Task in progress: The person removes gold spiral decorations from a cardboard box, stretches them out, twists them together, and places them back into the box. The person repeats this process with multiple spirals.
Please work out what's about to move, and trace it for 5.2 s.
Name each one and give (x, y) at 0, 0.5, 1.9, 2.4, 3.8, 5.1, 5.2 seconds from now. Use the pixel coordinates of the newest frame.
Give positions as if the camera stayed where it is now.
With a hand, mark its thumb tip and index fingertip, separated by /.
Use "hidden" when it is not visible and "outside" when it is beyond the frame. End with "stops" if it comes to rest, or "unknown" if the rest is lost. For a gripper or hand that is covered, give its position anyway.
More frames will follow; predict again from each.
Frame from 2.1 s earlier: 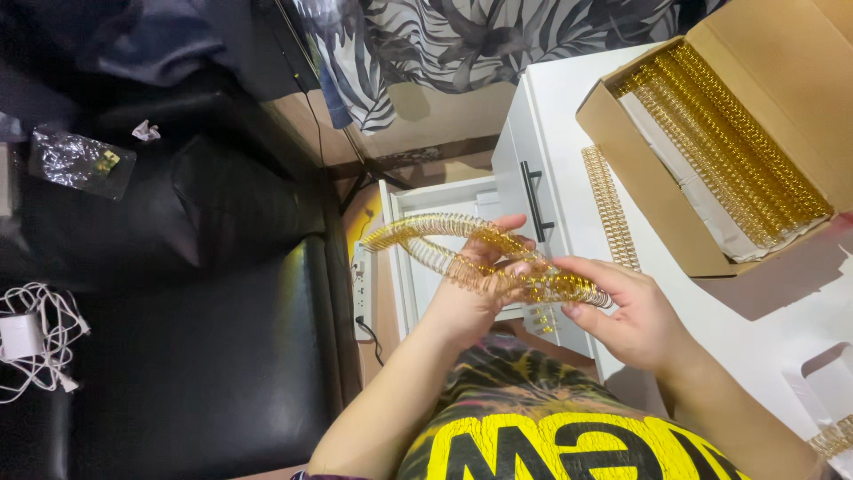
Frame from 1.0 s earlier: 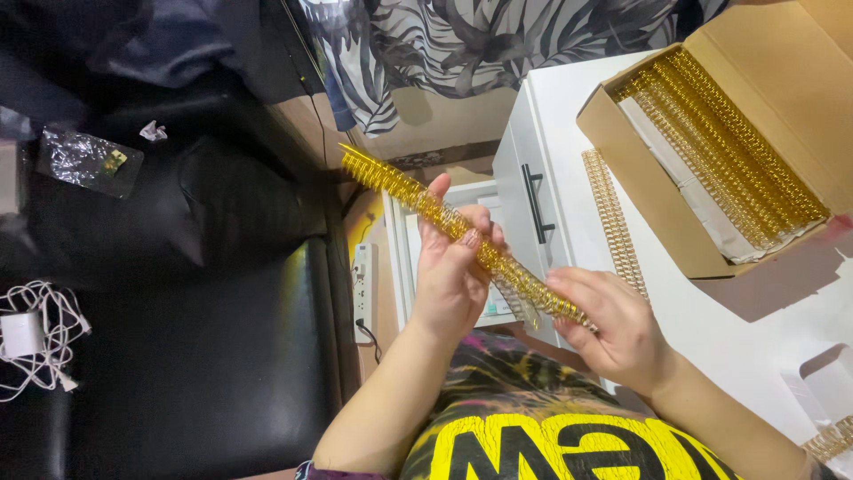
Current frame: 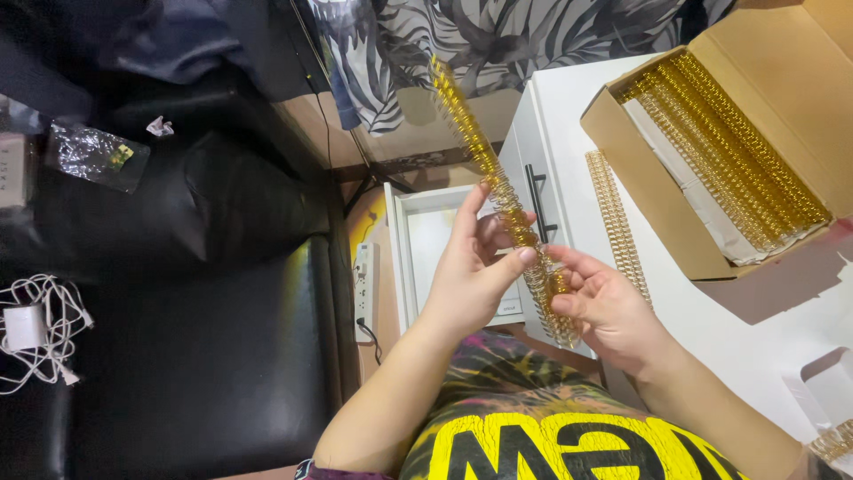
tangled bunch of gold spiral coils: (509, 220) (516, 251) (557, 259) (585, 253) (612, 254) (597, 253) (587, 242)
left hand: (531, 253)/(484, 184) (490, 215)/(439, 211) (568, 271)/(553, 228) (573, 272)/(575, 221) (587, 291)/(580, 237) (563, 283)/(566, 241) (566, 293)/(566, 255)
right hand: (548, 303)/(547, 254) (562, 322)/(539, 279) (565, 288)/(572, 242) (571, 284)/(597, 256) (617, 271)/(662, 229) (565, 268)/(574, 248) (570, 265)/(589, 248)

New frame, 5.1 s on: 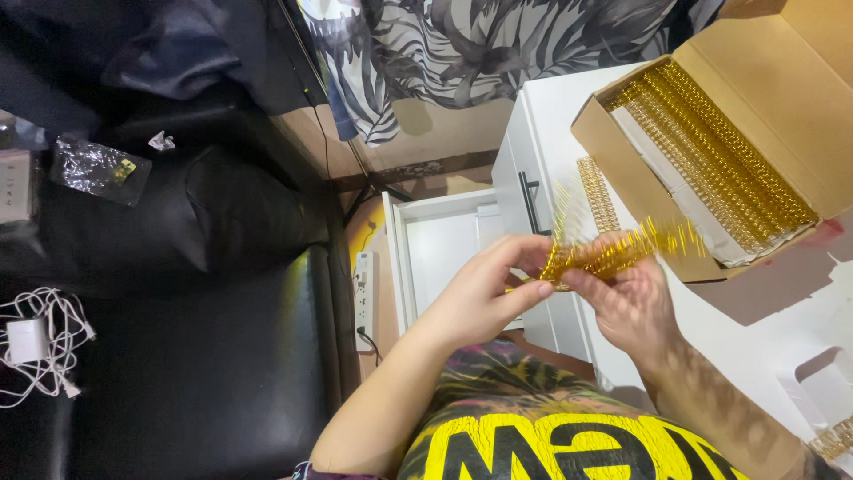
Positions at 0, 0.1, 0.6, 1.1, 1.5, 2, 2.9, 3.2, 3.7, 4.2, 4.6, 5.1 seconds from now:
tangled bunch of gold spiral coils: (584, 257) (575, 247) (573, 261) (580, 256) (567, 259) (566, 255) (563, 257) (570, 261) (585, 264) (612, 254) (598, 244) (577, 247)
left hand: (551, 287)/(553, 246) (555, 297)/(554, 260) (549, 295)/(536, 271) (549, 291)/(545, 257) (551, 295)/(538, 264) (558, 298)/(545, 255) (537, 274)/(545, 222) (547, 268)/(547, 211) (555, 284)/(548, 243) (552, 312)/(546, 261) (542, 293)/(551, 273) (531, 270)/(532, 252)
right hand: (554, 273)/(562, 253) (560, 269)/(578, 253) (553, 283)/(554, 276) (547, 272)/(553, 267) (560, 279)/(564, 263) (556, 276)/(563, 258) (549, 280)/(555, 256) (556, 282)/(563, 268) (541, 295)/(541, 284) (574, 274)/(592, 241) (567, 260)/(577, 222) (532, 268)/(549, 238)

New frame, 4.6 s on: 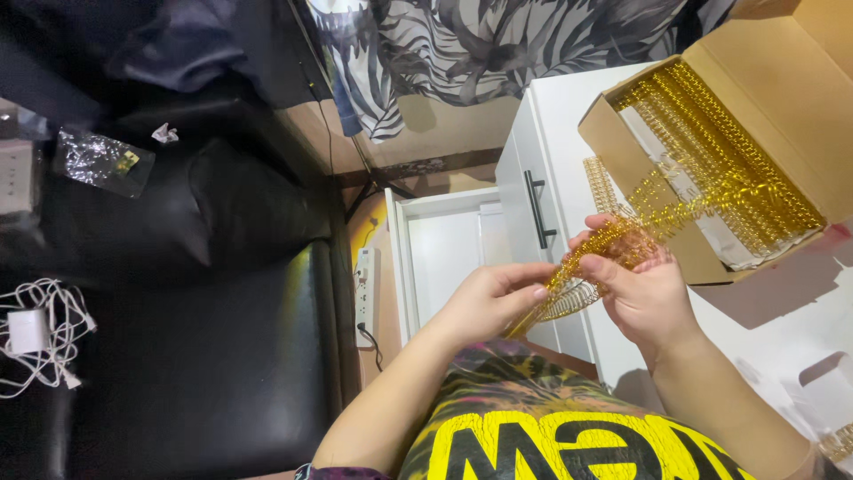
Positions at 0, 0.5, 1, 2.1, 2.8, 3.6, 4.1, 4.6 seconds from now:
tangled bunch of gold spiral coils: (606, 243) (586, 246) (583, 306) (519, 242) (523, 247) (475, 237) (489, 230) (534, 218)
single gold spiral coil: hidden hidden hidden (573, 316) (582, 245) (719, 259) (729, 315) (718, 370)
left hand: (548, 292)/(558, 271) (538, 268)/(540, 250) (517, 261)/(521, 249) (546, 260)/(494, 176) (557, 275)/(490, 193) (490, 251)/(481, 211) (492, 264)/(494, 234) (538, 237)/(538, 235)
right hand: (576, 259)/(587, 220) (540, 266)/(558, 236) (601, 305)/(565, 262) (550, 309)/(556, 282) (596, 302)/(582, 268) (754, 292)/(750, 262) (762, 347)/(756, 324) (743, 414)/(736, 403)

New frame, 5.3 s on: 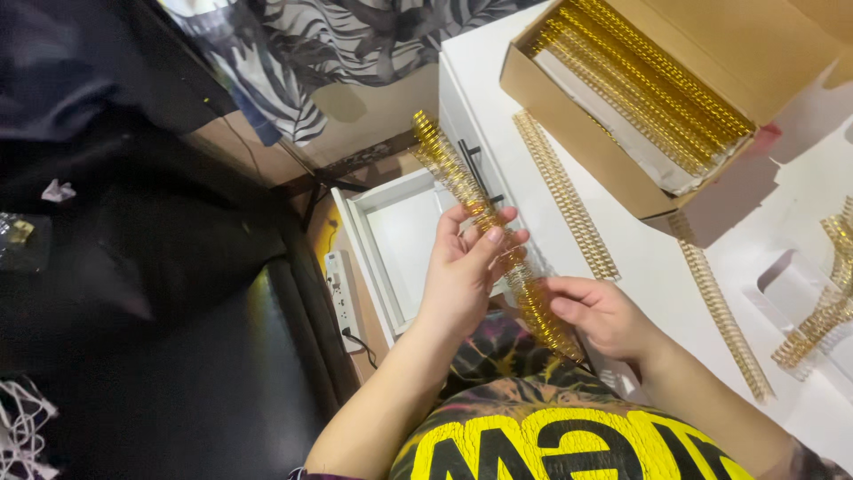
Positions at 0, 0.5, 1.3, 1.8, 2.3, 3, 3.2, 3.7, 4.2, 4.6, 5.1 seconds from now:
tangled bunch of gold spiral coils: (496, 237) (450, 242) (399, 223) (384, 226) (409, 208) (434, 222) (429, 214) (438, 221) (454, 227) (490, 232) (478, 270)
left hand: (500, 230)/(481, 208) (371, 224)/(393, 192) (367, 234)/(353, 212) (340, 229)/(363, 203) (388, 235)/(388, 209) (405, 254)/(400, 229) (406, 255)/(394, 225) (429, 265)/(409, 245) (450, 250)/(438, 222) (495, 271)/(483, 230) (473, 228)/(485, 220)
right hand: (551, 303)/(528, 289) (491, 297)/(470, 281) (405, 252)/(397, 237) (386, 265)/(382, 244) (404, 246)/(401, 224) (421, 224)/(416, 204) (401, 234)/(400, 199) (430, 241)/(422, 200) (480, 209)/(471, 157) (480, 230)/(485, 183) (567, 209)/(574, 186)

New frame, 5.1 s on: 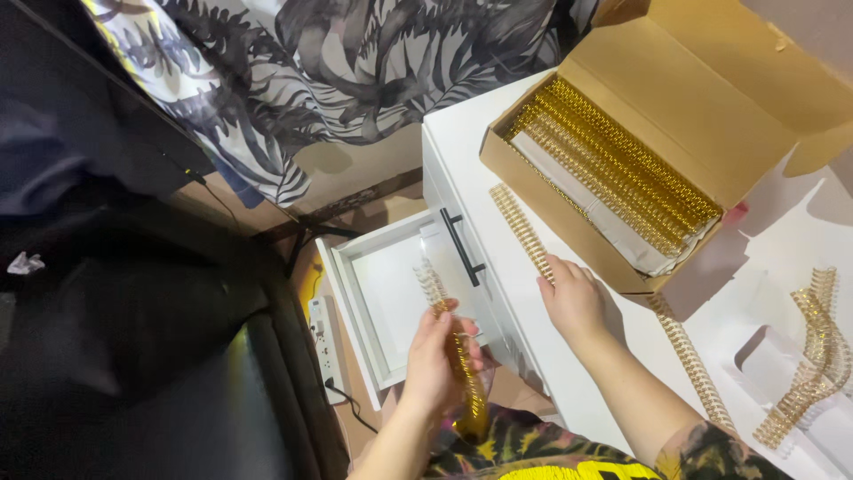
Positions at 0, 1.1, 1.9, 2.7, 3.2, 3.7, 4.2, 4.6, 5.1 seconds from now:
tangled bunch of gold spiral coils: (456, 347) (568, 308) (559, 303) (559, 303) (559, 303) (559, 303) (552, 302) (532, 330) (492, 327)
single gold spiral coil: (689, 357) (689, 357) (689, 357) hidden hidden (705, 357) (655, 360) (646, 376) (646, 385)
straight gold spiral coil: (536, 253) (621, 170) (586, 168) (585, 177) (577, 186) stops
left hand: (448, 315)/(460, 304) (558, 280)/(520, 255) (585, 221)/(566, 184) (563, 170)/(534, 147) (591, 246)/(587, 214) (578, 230)/(573, 215) (549, 337)/(571, 315) (562, 342)/(561, 336) (513, 311)/(518, 310)
right hand: (543, 279)/(550, 256) (630, 185)/(625, 158) (584, 196)/(583, 182) (618, 215)/(617, 207) (698, 287)/(700, 277) (722, 388)/(731, 372) (646, 391)/(660, 365) (627, 389)/(637, 366) (629, 386)/(638, 371)

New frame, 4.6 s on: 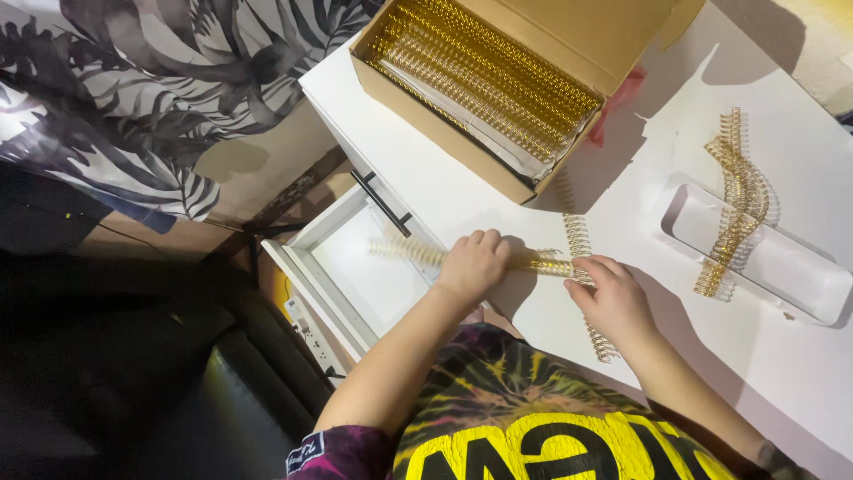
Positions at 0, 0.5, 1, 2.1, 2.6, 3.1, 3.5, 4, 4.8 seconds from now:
tangled bunch of gold spiral coils: (477, 259) (423, 268) (445, 274) (443, 259) (451, 237) (450, 250) (455, 250) (446, 262) (441, 260)
single gold spiral coil: (582, 267) (582, 275) (496, 241) stops
left hand: (501, 260)/(499, 255) (423, 244)/(433, 242) (438, 278)/(439, 258) (448, 300)/(437, 254) (434, 256)/(422, 226) (429, 264)/(403, 220) (443, 297)/(426, 245) (415, 288)/(412, 253) (423, 290)/(406, 264)
right hand: (571, 285)/(577, 260) (572, 281)/(577, 264) (441, 300)/(442, 281) (431, 293)/(438, 264) (442, 254)/(448, 226) (439, 284)/(444, 249) (451, 249)/(449, 238) (442, 259)/(442, 247) (437, 284)/(435, 267)

